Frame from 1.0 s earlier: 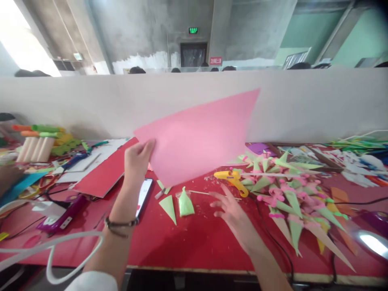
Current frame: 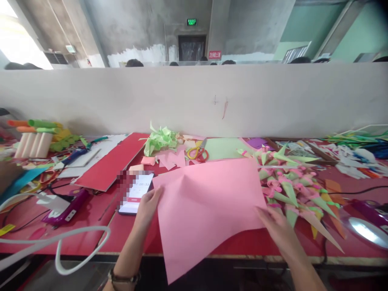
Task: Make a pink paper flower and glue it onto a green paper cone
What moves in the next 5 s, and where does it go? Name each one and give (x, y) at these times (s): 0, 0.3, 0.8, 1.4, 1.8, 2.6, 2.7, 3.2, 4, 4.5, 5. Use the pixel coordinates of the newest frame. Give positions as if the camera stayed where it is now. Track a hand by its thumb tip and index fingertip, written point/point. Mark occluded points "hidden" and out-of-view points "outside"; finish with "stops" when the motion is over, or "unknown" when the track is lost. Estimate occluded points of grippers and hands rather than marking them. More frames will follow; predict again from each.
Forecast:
pink paper sheet: (206, 206) (239, 211) (245, 216) (254, 223) (240, 220) (215, 228) (216, 227) (225, 230) (216, 216) (217, 217) (219, 223)
folded green paper cone: (185, 198) (185, 198) (192, 183) (186, 174) stops
green paper triangle: (171, 198) (171, 198) (172, 189) (175, 188) stops
left hand: (164, 186)/(167, 196) (173, 202)/(175, 200) (191, 202)/(198, 189) (183, 181)/(183, 174) (191, 233)/(192, 209) (194, 227)/(193, 206) (195, 226)/(193, 206) (196, 189)/(197, 181) (215, 160)/(215, 156) unknown
right hand: (255, 209)/(252, 207) (289, 215)/(284, 209) unknown

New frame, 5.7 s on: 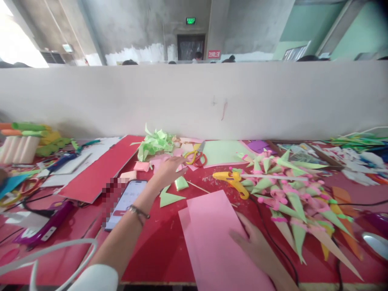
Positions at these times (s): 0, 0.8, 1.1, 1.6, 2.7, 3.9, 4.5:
pink paper sheet: (218, 241) (213, 230) (212, 226) (214, 229) (204, 203) (201, 211) (202, 218)
left hand: (185, 167)/(188, 161) (220, 164)/(219, 161) unknown

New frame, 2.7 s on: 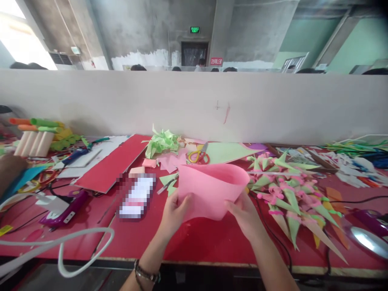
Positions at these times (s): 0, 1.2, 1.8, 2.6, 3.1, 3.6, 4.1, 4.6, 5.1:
pink paper sheet: (211, 192) (207, 199) (209, 204) (208, 204) (199, 220) (202, 219) (202, 228) (201, 213) (201, 213)
left hand: (190, 194)/(192, 198) (190, 195)/(191, 204) (189, 198)/(186, 210) (187, 196)/(179, 212) (190, 195)/(173, 207) (187, 200)/(182, 199) (183, 202)/(180, 209) (193, 192)/(192, 194) (196, 193)/(199, 190)
right hand: (223, 199)/(224, 181) (218, 192)/(218, 193) (221, 195)/(220, 197) (221, 192)/(220, 197) (234, 185)/(250, 159) (226, 191)/(231, 205) (229, 197)/(231, 213) (205, 236)/(199, 214) (210, 261)/(202, 230)

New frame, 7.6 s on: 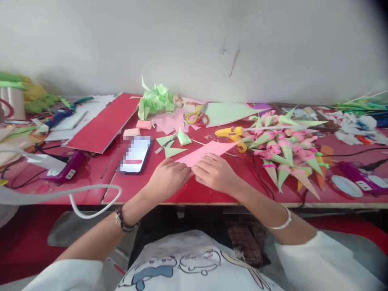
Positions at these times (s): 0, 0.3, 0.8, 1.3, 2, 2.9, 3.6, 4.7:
pink paper sheet: (200, 156) (199, 166) (209, 173) (209, 167) (235, 183) (213, 188) (208, 183) (198, 180)
left hand: (190, 172)/(183, 177) (192, 162)/(194, 156) (177, 163)/(180, 158) (185, 158)/(190, 155) (156, 148)/(160, 153) (182, 161)/(180, 170) (194, 166)/(189, 171) (193, 151)/(189, 159)
right hand: (196, 170)/(195, 171) (211, 154)/(209, 159) (246, 152)/(235, 143) (211, 153)/(211, 159) (243, 151)/(247, 161) (217, 166)/(219, 174) (213, 162)/(213, 170) (204, 154)/(205, 160)

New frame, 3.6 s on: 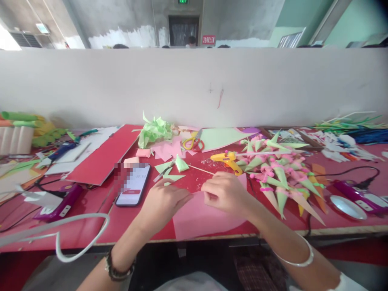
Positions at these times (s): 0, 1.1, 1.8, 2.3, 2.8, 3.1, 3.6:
pink paper sheet: (207, 215) (198, 212) (207, 195) (202, 201) (203, 194) (199, 173) (210, 176)
left hand: (193, 197)/(188, 202) (191, 182)/(188, 189) (180, 186)/(183, 182) (205, 210)/(199, 188) (191, 194)/(194, 185) (148, 158)/(144, 148) (212, 136)/(208, 142)
right hand: (210, 191)/(212, 199) (202, 184)/(203, 189) (230, 171)/(226, 173) (190, 214)/(194, 189) (209, 188)/(202, 182) (237, 173)/(231, 170) (246, 168)/(237, 166)

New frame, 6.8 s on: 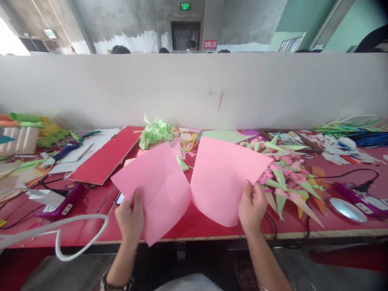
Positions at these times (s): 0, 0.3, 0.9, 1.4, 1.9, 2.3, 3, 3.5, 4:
pink paper sheet: (223, 179) (239, 176) (203, 197) (204, 203) (200, 214) (202, 208) (201, 195) stops
pink paper half sheet: hidden (149, 189) (165, 130) (192, 147) stops
left hand: (140, 193)/(139, 207) (130, 187)/(128, 201) (154, 139)/(154, 142) (193, 166)/(194, 165) (172, 258)/(179, 199) (184, 226)/(200, 216) (186, 201)/(178, 186) (185, 198)/(185, 192) (185, 197)/(184, 190)
right hand: (247, 183)/(243, 190) (264, 181)/(263, 191) (217, 213)/(206, 210) (219, 217)/(206, 214) (220, 209)/(214, 212) (221, 222)/(214, 218) (216, 196)/(222, 207) (217, 195)/(221, 203) (218, 196)/(222, 202)

